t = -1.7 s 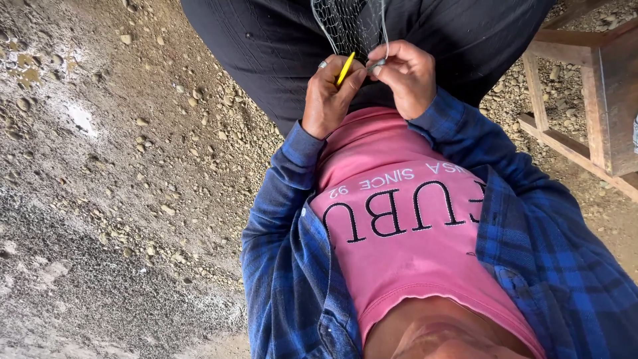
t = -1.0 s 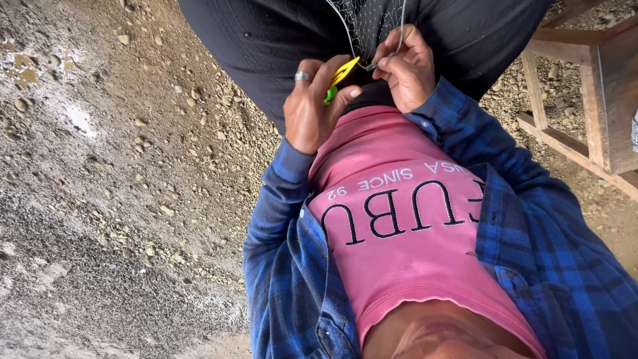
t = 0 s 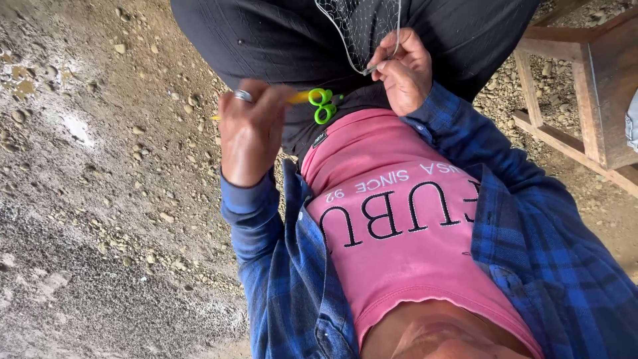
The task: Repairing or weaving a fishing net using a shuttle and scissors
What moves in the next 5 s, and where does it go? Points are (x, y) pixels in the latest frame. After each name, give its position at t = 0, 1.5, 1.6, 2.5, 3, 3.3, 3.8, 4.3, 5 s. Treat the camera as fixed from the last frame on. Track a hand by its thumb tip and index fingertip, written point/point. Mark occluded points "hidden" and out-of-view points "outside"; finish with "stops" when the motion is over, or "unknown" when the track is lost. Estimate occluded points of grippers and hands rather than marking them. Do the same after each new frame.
yellow netting shuttle: (264, 106) (323, 63) (323, 63) (351, 88) (323, 146) (327, 132) (353, 142) stops
left hand: (283, 96)/(292, 90) (332, 61)/(352, 60) (333, 65)/(351, 63) (371, 88)/(390, 88) (323, 150)/(327, 145) (336, 137)/(325, 110) (359, 146)/(364, 123) (362, 146)/(369, 122) (364, 147)/(375, 124)
right hand: (380, 66)/(386, 47) (374, 72)/(373, 54) (376, 73)/(372, 54) (376, 75)/(366, 45) (375, 48)/(373, 21) (376, 47)/(373, 22) (374, 49)/(366, 20) (364, 64)/(368, 19) (358, 65)/(368, 17)

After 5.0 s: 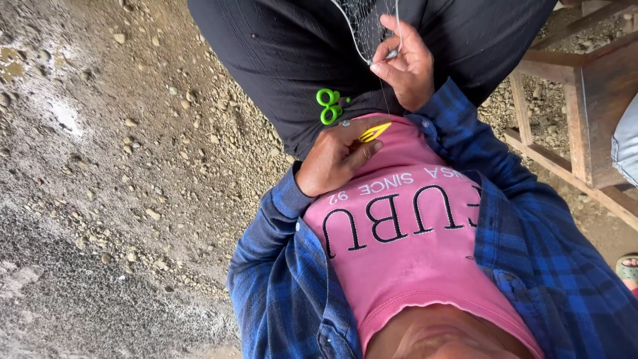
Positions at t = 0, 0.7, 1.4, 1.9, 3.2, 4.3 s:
yellow netting shuttle: (367, 137) (327, 101) (332, 99) (350, 93) (370, 149) (377, 144)
fishing net with edge cord and sinkers: (370, 26) (360, 30) (359, 30) (356, 30) (348, 41) (368, 38)
left hand: (377, 144)/(389, 121) (324, 94)/(344, 79) (333, 97)/(345, 81) (366, 88)/(371, 69) (363, 150)/(377, 133) (372, 151)/(388, 127)
right hand: (372, 65)/(385, 18) (373, 69)/(371, 37) (369, 77)/(368, 35) (360, 87)/(375, 28) (356, 82)/(364, 33) (372, 72)/(375, 51)

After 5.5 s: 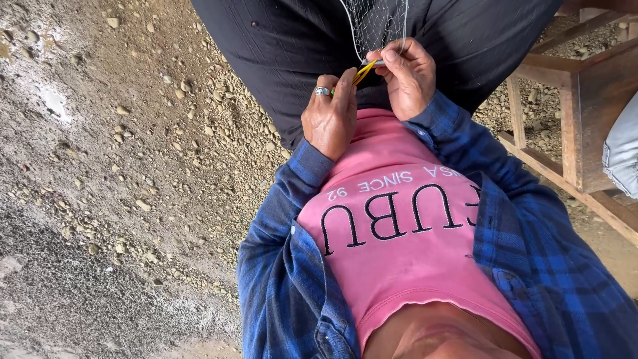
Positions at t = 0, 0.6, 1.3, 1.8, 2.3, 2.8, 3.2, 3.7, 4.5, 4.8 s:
yellow netting shuttle: (357, 79) (357, 79) (362, 81) (364, 74) (385, 86) (357, 79) (324, 93) (348, 80) (347, 82) (322, 88)
fishing net with edge cord and sinkers: (377, 26) (376, 28) (375, 33) (369, 31) (364, 24) (368, 26) (366, 28) (364, 28) (361, 33) (360, 35)
left hand: (351, 88)/(352, 70) (352, 89)/(350, 71) (353, 90)/(356, 75) (350, 90)/(360, 79) (389, 91)/(393, 80) (358, 85)/(356, 64) (325, 96)/(325, 91) (336, 89)/(341, 81) (348, 91)/(332, 64) (319, 91)/(327, 82)
right hand: (386, 52)/(386, 51) (383, 54)/(383, 52) (384, 54)/(385, 53) (381, 56)/(381, 58) (375, 57)/(375, 58) (374, 59)/(374, 57) (376, 55)/(373, 60) (374, 57)/(371, 61) (370, 64)/(366, 63) (373, 64)/(367, 66)

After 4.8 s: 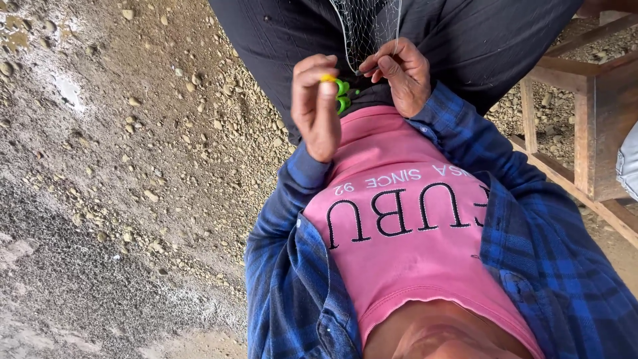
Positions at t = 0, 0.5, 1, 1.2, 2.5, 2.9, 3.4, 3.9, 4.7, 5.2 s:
yellow netting shuttle: (328, 80) (219, 122) (154, 153) (144, 161) (160, 155) (329, 83) (358, 75) (364, 75) (620, 228) (614, 226)
fishing net with edge cord and sinkers: (370, 28) (370, 30) (366, 32) (367, 32) (371, 30) (374, 28) (375, 27) (374, 26) (391, 13) (385, 23)
left hand: (326, 83)/(334, 74) (199, 125)/(201, 119) (124, 164)/(125, 154) (115, 174)/(111, 160) (126, 171)/(121, 158) (326, 91)/(329, 79) (352, 81)/(355, 68) (374, 77)/(386, 57) (576, 199)/(632, 213) (585, 219)/outside
right hand: (382, 58)/(376, 61) (382, 58)/(380, 59) (380, 60)/(378, 61) (381, 58)/(379, 60) (372, 70)/(374, 56) (384, 56)/(385, 55) (384, 61)/(383, 61) (384, 65)/(381, 62) (403, 43)/(407, 38) (395, 65)/(399, 58)

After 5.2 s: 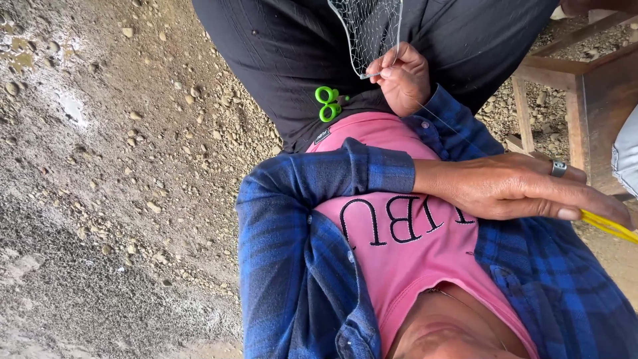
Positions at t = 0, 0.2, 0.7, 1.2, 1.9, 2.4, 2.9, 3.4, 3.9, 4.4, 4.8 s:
yellow netting shuttle: (596, 220) (597, 220) (605, 218) (605, 220) (616, 223) (359, 96) (356, 102) (364, 100) (398, 82) (434, 101) (361, 99)
fishing net with edge cord and sinkers: (371, 32) (371, 32) (372, 37) (367, 45) (373, 48) (371, 44) (374, 43) (375, 39) (376, 35) (368, 32) (363, 41)
left hand: (568, 215)/(621, 214) (573, 219)/(624, 217) (583, 218)/(633, 211) (582, 220)/(633, 211) (596, 224)/outside (343, 103)/(359, 88) (335, 113)/(355, 99) (338, 110)/(362, 96) (374, 96)/(394, 83) (412, 98)/(414, 90) (347, 98)/(364, 88)
right hand: (383, 72)/(386, 65) (387, 73)/(391, 67) (381, 82)/(388, 71) (390, 86)/(387, 82) (382, 101)/(392, 85) (386, 93)/(388, 50) (386, 92)/(392, 47) (388, 98)/(396, 43) (384, 87)/(404, 39) (397, 31)/(416, 76) (375, 83)/(376, 39)

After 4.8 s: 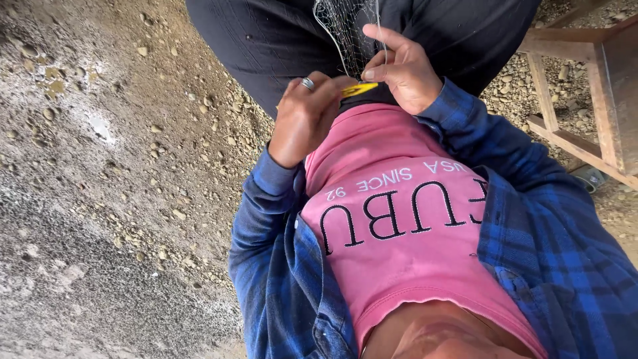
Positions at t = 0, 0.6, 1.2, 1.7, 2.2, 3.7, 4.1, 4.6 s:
yellow netting shuttle: (349, 92) (319, 94) (318, 109) (363, 143) (297, 145) (344, 165) (308, 85) (310, 83)
fishing net with edge cord and sinkers: (352, 34) (359, 33) (354, 37) (347, 39) (326, 46) (340, 34) (347, 35) (345, 34)
left hand: (335, 92)/(351, 80) (334, 94)/(344, 77) (341, 105)/(345, 111) (364, 150)/(374, 143) (295, 151)/(292, 126) (338, 170)/(354, 140) (316, 81)/(333, 70) (323, 81)/(339, 74)
right hand: (367, 75)/(365, 31) (367, 62)/(366, 36) (365, 68)/(367, 33) (362, 78)/(361, 27) (338, 91)/(335, 37) (348, 69)/(360, 22) (369, 64)/(372, 20) (368, 71)/(369, 23)

